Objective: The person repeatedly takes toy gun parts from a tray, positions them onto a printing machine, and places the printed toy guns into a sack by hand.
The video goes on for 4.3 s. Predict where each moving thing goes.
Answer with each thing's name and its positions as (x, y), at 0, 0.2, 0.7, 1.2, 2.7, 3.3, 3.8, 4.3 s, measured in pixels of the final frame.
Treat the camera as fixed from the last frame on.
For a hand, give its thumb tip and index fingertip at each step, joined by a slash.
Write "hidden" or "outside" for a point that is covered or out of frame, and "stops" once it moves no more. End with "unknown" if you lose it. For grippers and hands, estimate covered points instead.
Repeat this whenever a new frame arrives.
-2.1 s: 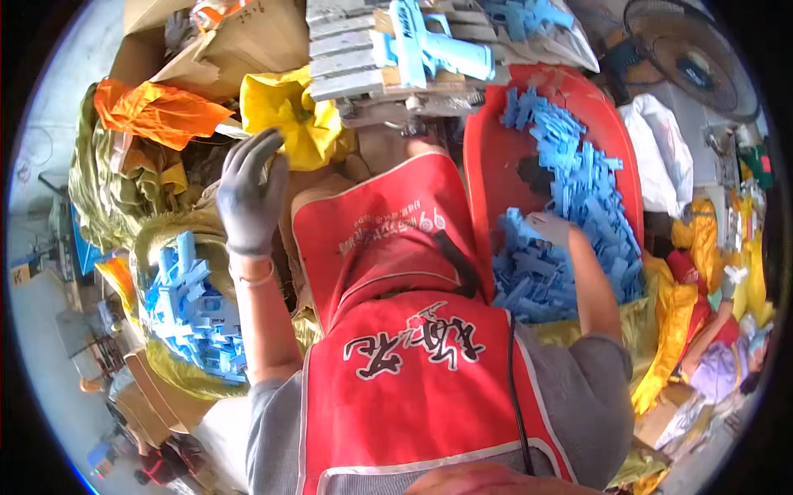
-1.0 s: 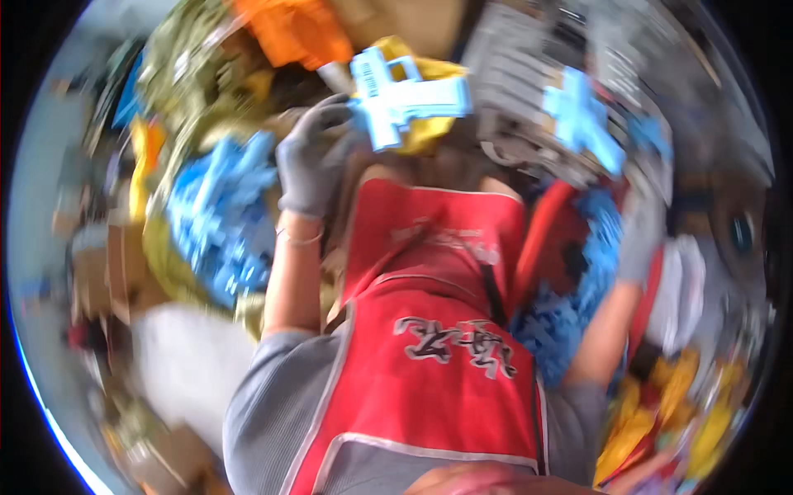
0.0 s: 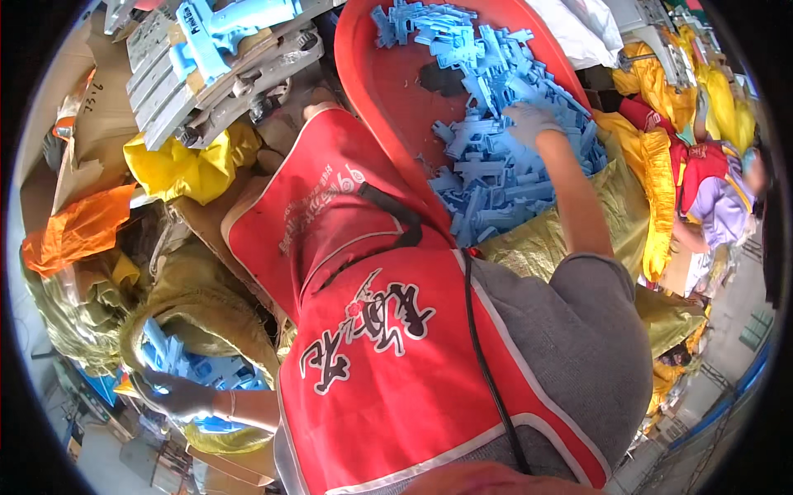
light blue toy gun: (223, 25) (223, 25) (223, 25) (223, 25) (140, 353) hidden hidden hidden
light blue toy gun: hidden (458, 139) (424, 117) (422, 102) (227, 36) stops
left hand: (143, 370)/(133, 372) (145, 327)/(132, 324) (174, 278)/(165, 266) (176, 229)/(165, 216) (173, 379)/(158, 379) (178, 422)/(169, 429) (152, 308)/(141, 299) (158, 139)/(142, 113)
right hand: (510, 123)/(505, 112) (484, 131)/(477, 123) (445, 119)/(438, 96) (440, 118)/(438, 96) outside (493, 56)/(489, 46) (473, 144)/(469, 137) (497, 94)/(487, 77)

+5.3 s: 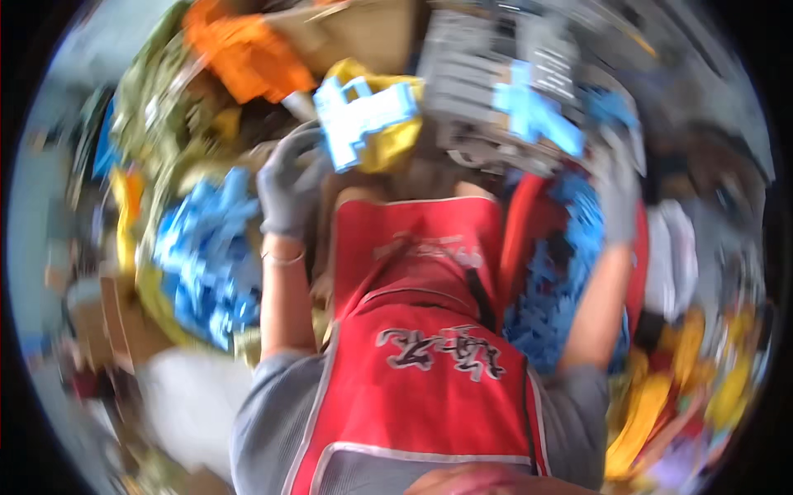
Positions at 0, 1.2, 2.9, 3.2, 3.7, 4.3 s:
light blue toy gun: (535, 111) (535, 111) (385, 111) (242, 160) hidden hidden
light blue toy gun: hidden (540, 263) (541, 114) (545, 123) stops
left hand: (326, 154)/(317, 134) (238, 179)/(232, 165) (345, 143)/(340, 118) (239, 207)/(219, 191) (169, 271)/(152, 269) (238, 180)/(232, 167)
right hand: (601, 151)/(601, 133) (544, 270)/(549, 259) (574, 154)/(578, 127) (596, 225)/(591, 212) (580, 248)/(580, 238) (531, 294)/(536, 292)

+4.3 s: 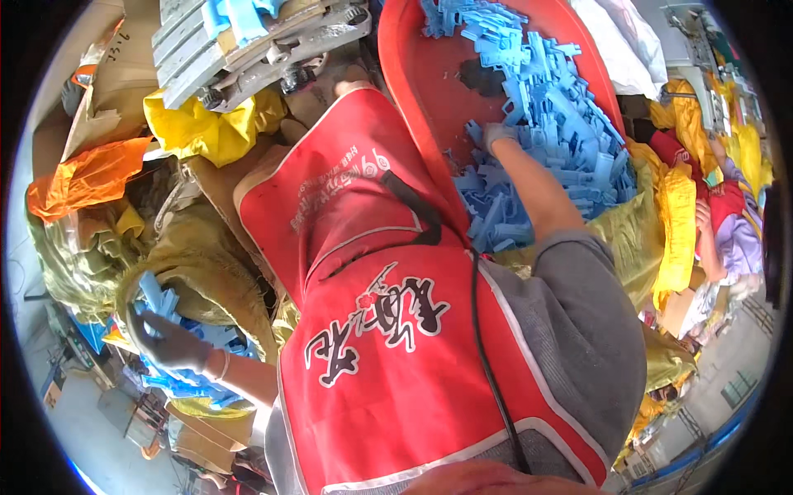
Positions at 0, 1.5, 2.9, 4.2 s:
light blue toy gun: (242, 12) outside hidden hidden
light blue toy gun: (478, 136) outside outside outside
open green woven sack: (196, 316) (196, 316) (202, 324) (166, 320)
left hand: (141, 311)/(130, 308) (211, 35)/(188, 14) (202, 404)/(203, 410) (193, 426)/(190, 418)
right hand: (479, 136)/(484, 130) (501, 27)/(499, 2) (184, 254)/(191, 240) (100, 188)/(103, 192)

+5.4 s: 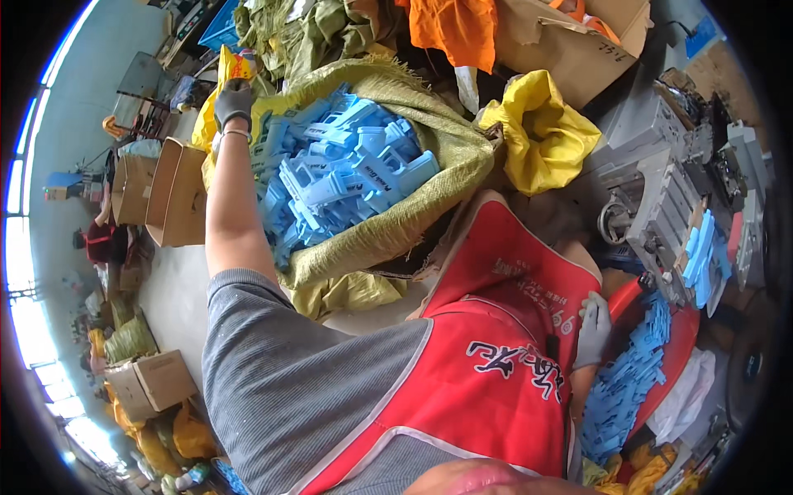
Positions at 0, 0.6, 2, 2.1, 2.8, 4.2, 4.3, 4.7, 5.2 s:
open green woven sack: (353, 173) (452, 219) stops
bulging green woven sack: hidden hidden (523, 477) (524, 479) (538, 483) stops
left hand: (244, 81)/(240, 84) (346, 185)/(349, 138) (571, 229)/(582, 219) (579, 242)/(590, 232) (554, 293)/(565, 288) (541, 304)/(548, 298) (535, 302)/(541, 295) (531, 309)/(538, 303) (536, 312)/(542, 306)
right hand: (593, 303)/(589, 295) (583, 309)/(582, 300) outside outside (609, 386)/(614, 389) (594, 379)/(607, 377) (603, 400)/(613, 399) (595, 392)/(601, 393) (613, 363)/(614, 365)

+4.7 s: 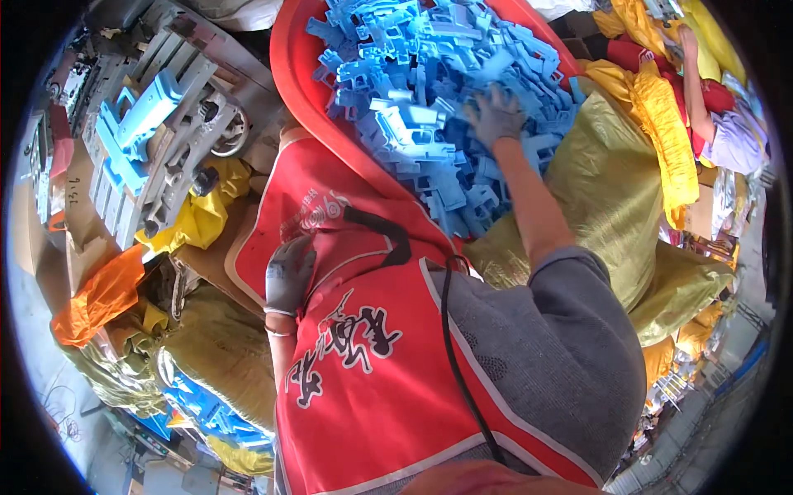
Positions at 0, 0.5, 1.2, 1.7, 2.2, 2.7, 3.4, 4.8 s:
light blue toy gun: (135, 131) (135, 131) (135, 131) (135, 131) (135, 131) (135, 131) (119, 227) hidden
light blue toy gun: hidden hidden (442, 160) (447, 96) (414, 75) (377, 55) (172, 84) (162, 104)
left hand: (311, 254)/(308, 239) (314, 248)/(312, 234) (280, 255)/(273, 241) (179, 314)/(167, 295) outside (125, 227)/(105, 208) (139, 262)/(125, 257) (167, 343)/(157, 336)
right hand: (472, 105)/(479, 91) (434, 77)/(442, 70) (462, 146)/(447, 138) (472, 106)/(462, 113) (458, 81)/(428, 84) (391, 89)/(378, 72) (185, 95)/(143, 90) (459, 131)/(434, 121)

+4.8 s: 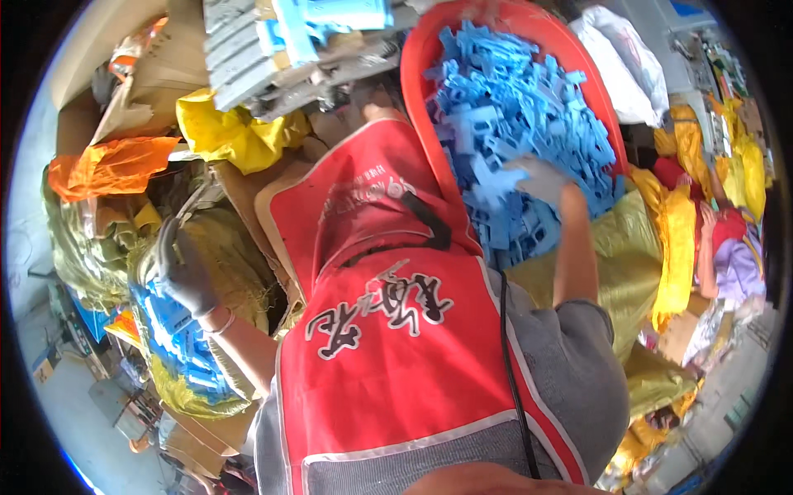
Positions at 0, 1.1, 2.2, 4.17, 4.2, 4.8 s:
light blue toy gun: (320, 17) (338, 23) (153, 313) hidden hidden hidden
light blue toy gun: (496, 183) (496, 78) outside (346, 24) (343, 23) (226, 138)
light blue toy gun: hidden hidden hidden (491, 92) (493, 87) (342, 12)
left hand: (182, 228)/(174, 216) (283, 49)/(271, 23) (169, 345)/(155, 348) (284, 51)/(271, 20) (287, 51)/(275, 20) (200, 196)/(185, 181)
right hand: (523, 182)/(507, 165) (515, 124)/(514, 97) (516, 68)/(516, 55) (499, 123)/(504, 99) (501, 121)/(504, 97) (372, 25)/(332, 2)

